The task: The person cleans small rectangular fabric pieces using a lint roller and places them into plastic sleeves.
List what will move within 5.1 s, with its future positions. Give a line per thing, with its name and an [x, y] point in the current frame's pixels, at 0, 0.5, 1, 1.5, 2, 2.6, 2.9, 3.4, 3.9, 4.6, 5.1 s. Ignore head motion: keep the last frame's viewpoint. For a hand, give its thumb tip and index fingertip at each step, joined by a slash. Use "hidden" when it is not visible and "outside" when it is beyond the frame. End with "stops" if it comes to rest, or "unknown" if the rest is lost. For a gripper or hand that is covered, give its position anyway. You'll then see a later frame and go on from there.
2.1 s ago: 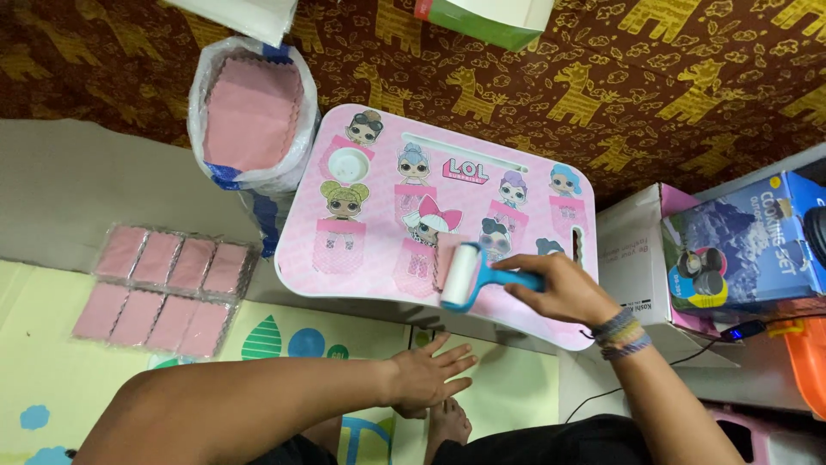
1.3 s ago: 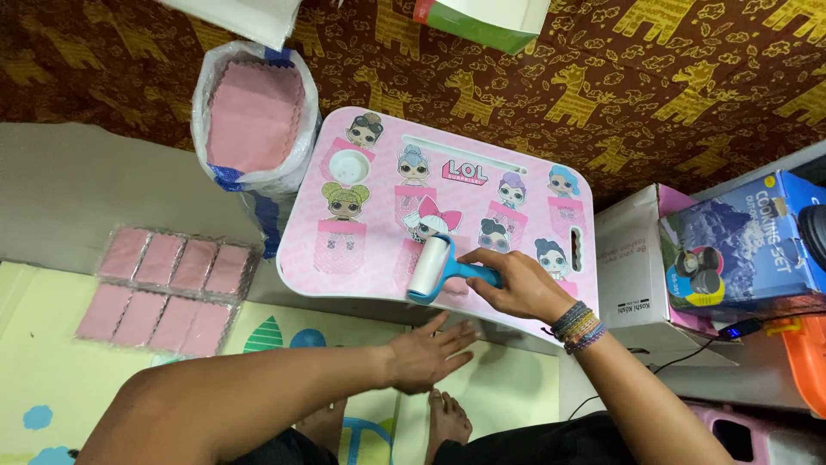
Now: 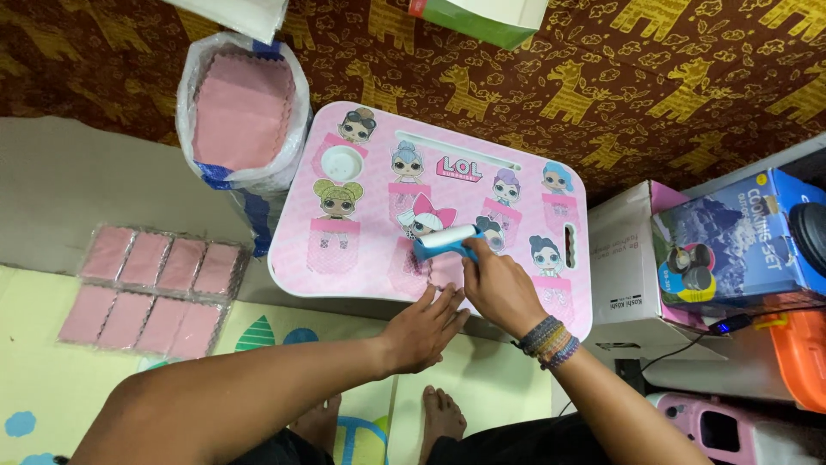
blue lint roller: [453, 245] [449, 232] [484, 279] [466, 281] [439, 270] [472, 272] [466, 258] [455, 234] [451, 230] outside [501, 23]
left hand: [440, 357]/[465, 308] [436, 356]/[467, 309] [437, 385]/[472, 375] [438, 384]/[467, 371] [444, 344]/[477, 318] [450, 337]/[474, 310] [443, 347]/[473, 313] [449, 339]/[472, 313] [423, 339]/[465, 304] [383, 291]/[388, 245] [384, 291]/[393, 241]
right hand: [467, 262]/[467, 246] [460, 248]/[461, 231] [514, 293]/[493, 276] [486, 292]/[472, 276] [455, 281]/[444, 264] [482, 285]/[486, 273] [476, 270]/[480, 257] [466, 249]/[467, 234] [459, 228]/[457, 244] [561, 49]/[551, 30] [503, 38]/[478, 56]

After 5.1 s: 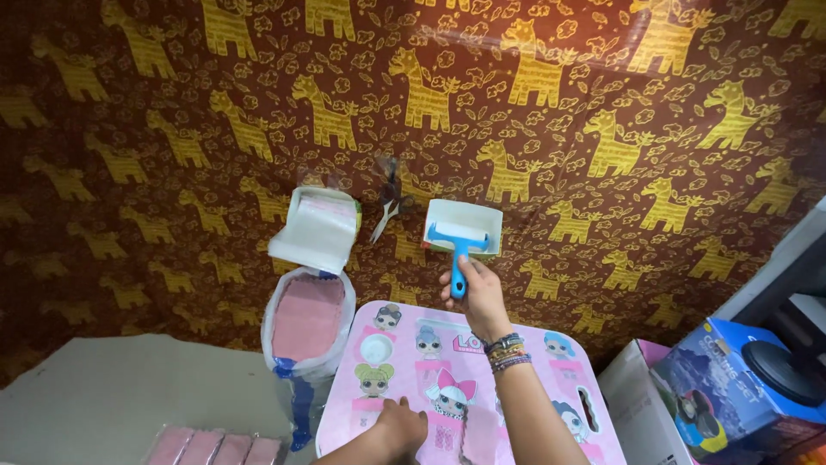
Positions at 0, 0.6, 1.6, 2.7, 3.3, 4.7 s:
small pink fabric piece: [479, 435] [479, 435] [479, 435] [479, 435] [479, 435] [447, 444]
left hand: outside/[415, 415] [400, 421]/[382, 407] [298, 261]/[314, 247] [440, 376]/[440, 373] [457, 399]/[456, 386] [442, 374]/[439, 359]
right hand: [465, 257]/[453, 267] [518, 389]/[525, 398] [524, 429]/[521, 418] [496, 411]/[483, 413] [492, 400]/[497, 408] outside/[443, 443]

